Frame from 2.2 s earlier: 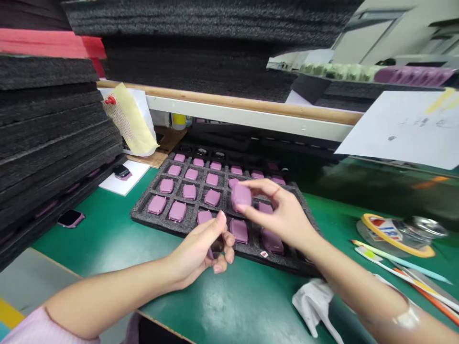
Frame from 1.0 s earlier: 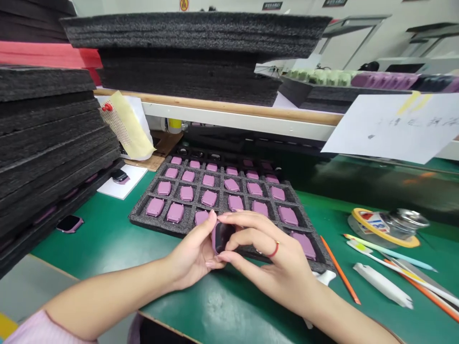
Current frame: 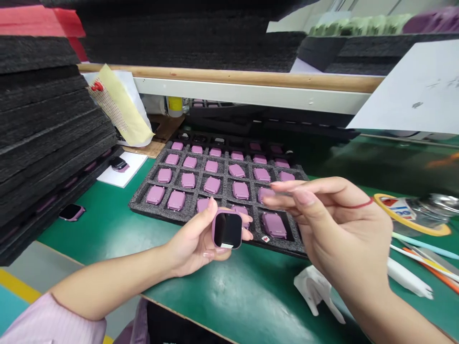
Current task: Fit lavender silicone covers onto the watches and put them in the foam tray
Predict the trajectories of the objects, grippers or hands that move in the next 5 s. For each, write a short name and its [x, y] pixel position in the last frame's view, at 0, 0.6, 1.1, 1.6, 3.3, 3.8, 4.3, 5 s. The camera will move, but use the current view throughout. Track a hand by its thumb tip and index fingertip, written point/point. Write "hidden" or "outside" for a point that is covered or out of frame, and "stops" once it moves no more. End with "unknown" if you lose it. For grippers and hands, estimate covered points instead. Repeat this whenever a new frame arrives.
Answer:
lavender smartwatch: [227, 229] [223, 229] [224, 241] [223, 238] hidden hidden hidden [233, 143]
lavender smartwatch: hidden hidden hidden hidden [200, 133] hidden hidden [247, 230]
lavender smartwatch: hidden hidden hidden hidden hidden [181, 134] [191, 151] [234, 226]
lavender smartwatch: hidden hidden hidden hidden hidden hidden [180, 130] [221, 224]
left hand: [221, 197]/[250, 221] [221, 196]/[246, 224] [229, 208]/[239, 233] [228, 199]/[240, 233] unknown
right hand: [291, 190]/[289, 194] [267, 260]/[237, 249] [222, 259]/[221, 225] [224, 250]/[223, 215] [197, 139]/[197, 135] [178, 138]/[178, 134] [173, 134]/[173, 128] [214, 240]/[215, 205]

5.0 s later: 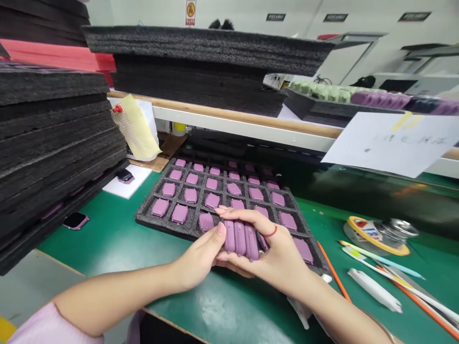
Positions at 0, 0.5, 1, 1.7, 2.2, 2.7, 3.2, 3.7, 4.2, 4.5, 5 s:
lavender smartwatch: [251, 242] [259, 250] [262, 251] [249, 250] [249, 248] [250, 251] [251, 255] [258, 250] [256, 251] [252, 250] [245, 248]
lavender smartwatch: [240, 238] [248, 247] [250, 248] [239, 246] [238, 245] [238, 248] [240, 257] [247, 247] [245, 246] [241, 243] [235, 247]
lavender smartwatch: [229, 236] [237, 244] [236, 244] [228, 244] [228, 243] [226, 248] [229, 259] [234, 244] [232, 241] [229, 241] [225, 245]
left hand: [228, 221]/[247, 233] [252, 234]/[243, 252] [264, 283]/[259, 249] [262, 278]/[253, 250] [268, 275]/[245, 258] [262, 277]/[255, 239] [261, 273]/[266, 256] [265, 284]/[243, 216] [251, 250]/[248, 237] [255, 249]/[248, 236] [259, 263]/[246, 256]
right hand: [221, 250]/[224, 219] [223, 258]/[238, 209] [224, 257]/[236, 210] [224, 250]/[229, 207] [221, 259]/[233, 209] [264, 246]/[246, 198] [235, 268]/[223, 206] [226, 263]/[249, 197] [222, 262]/[237, 205] [222, 258]/[239, 199] [222, 260]/[237, 207]

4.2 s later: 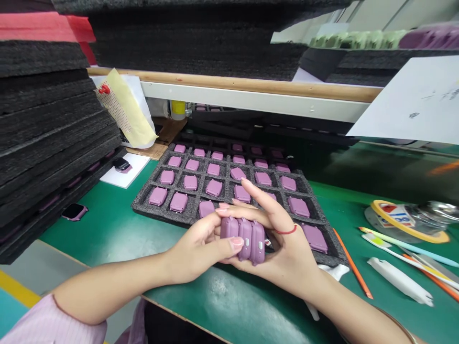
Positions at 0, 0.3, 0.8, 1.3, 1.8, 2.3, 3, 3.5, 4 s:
lavender smartwatch: [257, 243] [253, 242] [245, 240] [250, 246] [252, 250] [254, 250] [233, 242] [238, 241] [232, 234]
lavender smartwatch: [245, 237] [240, 234] [233, 238] [237, 245] [239, 250] [241, 250] [222, 228] [218, 239] [214, 239]
lavender smartwatch: [229, 232] [226, 232] [221, 237] [223, 246] [224, 251] [227, 252] [212, 227] [205, 229] [205, 235]
left hand: [251, 242]/[250, 226] [256, 241]/[249, 225] [261, 256]/[247, 247] [258, 267]/[258, 229] [245, 260]/[260, 235] [259, 270]/[265, 227] [254, 233]/[251, 225] [238, 211]/[250, 229] [232, 204]/[245, 223]
right hand: [219, 254]/[234, 191] [219, 249]/[237, 184] [219, 252]/[234, 193] [282, 215]/[253, 176] [258, 204]/[215, 205] [221, 271]/[225, 188] [221, 246]/[221, 190] [228, 259]/[239, 238] [263, 216]/[267, 226]

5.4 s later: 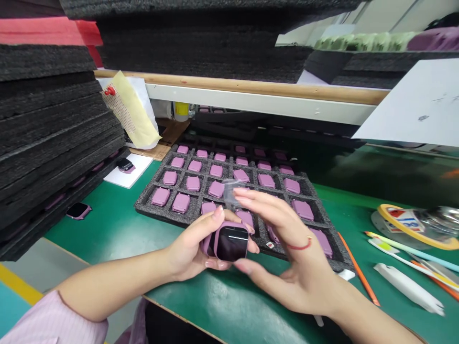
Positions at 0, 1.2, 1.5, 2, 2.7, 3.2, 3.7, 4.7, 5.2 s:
lavender smartwatch: [232, 243] [234, 241] [236, 233] [235, 234] [235, 200] stops
lavender smartwatch: [212, 244] [217, 226] [213, 237] [213, 239] [226, 227] [232, 232] stops
lavender smartwatch: [204, 245] [208, 224] [204, 239] [205, 241] [210, 233] [211, 239] stops
left hand: [230, 207]/[247, 230] [236, 208]/[241, 234] [230, 200]/[245, 235] [238, 208]/[246, 232] [229, 198]/[242, 220] [233, 200]/[243, 231] [230, 200]/[253, 225] [228, 199]/[247, 232] [231, 201]/[247, 227]
right hand: [237, 251]/[240, 203] [224, 249]/[225, 213] [228, 245]/[236, 214] [229, 246]/[227, 214] [235, 206]/[233, 189] [233, 240]/[238, 241] [254, 233]/[260, 212] [258, 241]/[243, 218] [272, 251]/[257, 237]

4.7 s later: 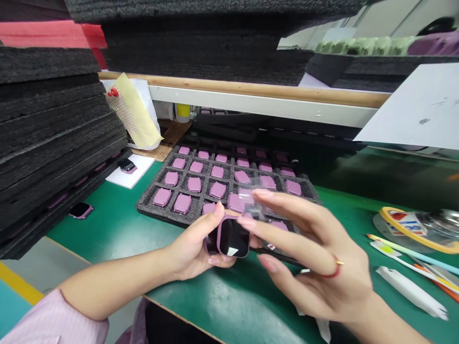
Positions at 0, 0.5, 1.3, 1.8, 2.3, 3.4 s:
lavender smartwatch: [234, 238] [233, 235] [236, 247] [235, 238] [249, 194] [238, 199]
lavender smartwatch: [212, 242] [211, 241] [214, 230] [212, 242] [231, 251] [237, 237]
left hand: [230, 200]/[248, 232] [233, 201]/[249, 228] [241, 213]/[238, 234] [236, 202]/[250, 232] [277, 263]/[253, 255] [235, 201]/[251, 237]
right hand: [260, 242]/[246, 218] [274, 252]/[259, 237] [226, 256]/[228, 218] [232, 251]/[230, 217] [243, 201]/[247, 184] [252, 222]/[256, 231]

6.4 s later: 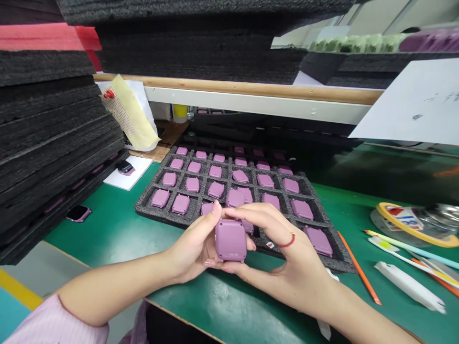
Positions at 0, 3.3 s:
left hand: [230, 198]/[246, 241] [269, 285]/[249, 280]
right hand: [223, 258]/[226, 216] [191, 170]/[190, 160]

